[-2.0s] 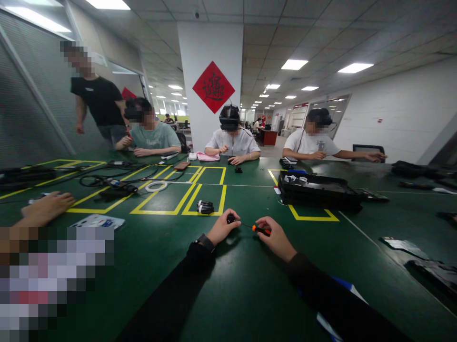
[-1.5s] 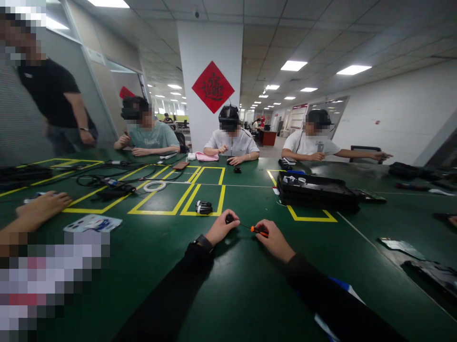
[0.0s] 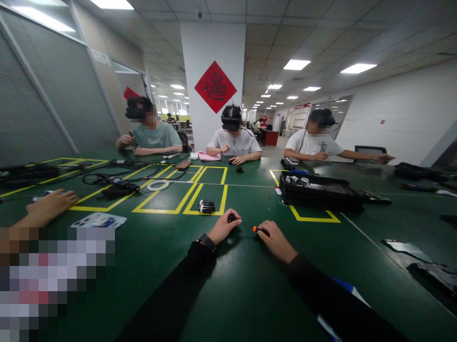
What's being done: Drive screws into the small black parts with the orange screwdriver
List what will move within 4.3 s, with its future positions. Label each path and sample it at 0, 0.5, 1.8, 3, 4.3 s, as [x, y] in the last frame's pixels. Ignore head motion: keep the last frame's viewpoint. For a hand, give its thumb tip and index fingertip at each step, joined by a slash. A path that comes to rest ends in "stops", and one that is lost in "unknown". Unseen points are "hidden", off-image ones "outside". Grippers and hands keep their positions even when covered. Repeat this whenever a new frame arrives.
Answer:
right hand: [260, 231]/[257, 233] [262, 230]/[257, 230] [261, 229]/[256, 228] [261, 232]/[259, 222] [261, 228]/[261, 229]

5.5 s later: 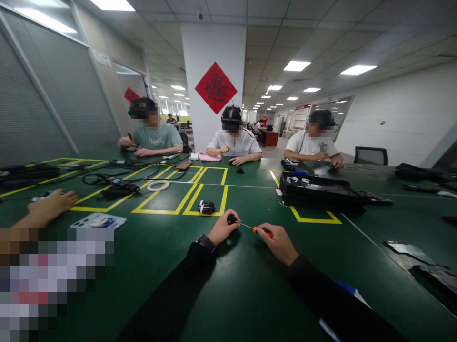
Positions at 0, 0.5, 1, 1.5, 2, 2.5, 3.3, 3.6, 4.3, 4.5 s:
right hand: [260, 231]/[257, 231] [262, 234]/[259, 229] [259, 234]/[258, 226] [259, 233]/[258, 224] [260, 230]/[259, 231] [258, 233]/[259, 228] [264, 226]/[265, 219] [263, 225]/[260, 222] [268, 222]/[260, 221] [265, 226]/[264, 224]

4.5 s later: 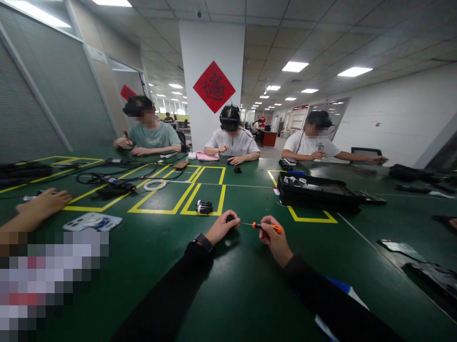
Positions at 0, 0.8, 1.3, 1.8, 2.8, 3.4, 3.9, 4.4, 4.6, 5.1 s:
left hand: [239, 219]/[237, 220] [233, 212]/[237, 219] [233, 211]/[237, 220] [235, 214]/[236, 218] stops
right hand: [262, 225]/[261, 223] [259, 233]/[258, 228] [259, 233]/[258, 229] [260, 233]/[258, 229] [264, 222]/[258, 225] [267, 218]/[259, 221] [267, 218]/[261, 222] [263, 222]/[259, 222] [269, 217]/[260, 221] [263, 222]/[259, 222]

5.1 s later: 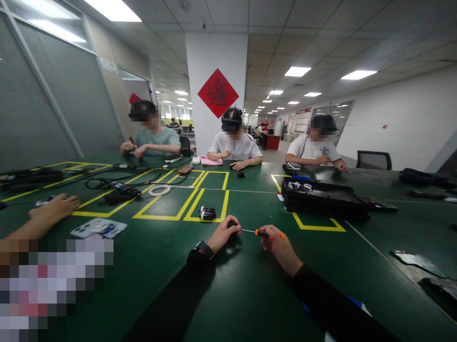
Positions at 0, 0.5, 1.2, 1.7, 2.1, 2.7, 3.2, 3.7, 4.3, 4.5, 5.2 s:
small black part: [232, 226] [232, 226] [232, 230] [233, 236] [233, 233] [233, 233] [233, 232] [231, 227] stops
right hand: [268, 231]/[263, 232] [270, 229]/[264, 231] [269, 230]/[263, 232] [270, 229]/[267, 227] [270, 229]/[265, 227] [274, 227]/[270, 226] [272, 228]/[266, 229] [262, 240]/[261, 231] [260, 242]/[259, 238] [261, 240]/[259, 241] [261, 239]/[257, 243]

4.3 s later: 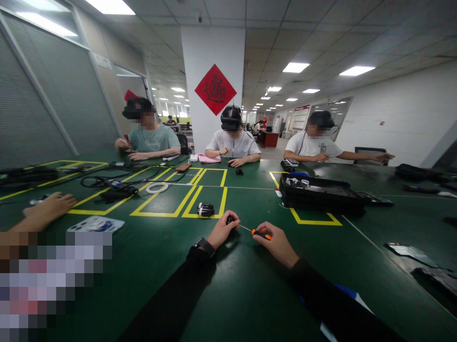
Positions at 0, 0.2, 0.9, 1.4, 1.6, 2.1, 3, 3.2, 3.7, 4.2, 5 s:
left hand: [239, 221]/[238, 219] [239, 220]/[239, 220] [239, 221]/[237, 218] [236, 217]/[237, 219] [238, 221]/[237, 219] [237, 223]/[237, 221] [232, 219]/[235, 219] [237, 221]/[237, 219] [229, 211]/[234, 218] [233, 213]/[237, 220] [233, 213]/[237, 219]
right hand: [258, 236]/[257, 233] [258, 234]/[257, 235] [258, 233]/[255, 237] [258, 235]/[254, 233] [256, 236]/[255, 233] [115, 301]/[113, 260] [219, 223]/[215, 209] [256, 223]/[251, 226] [252, 233]/[250, 236] [258, 227]/[257, 228] [257, 232]/[256, 230]

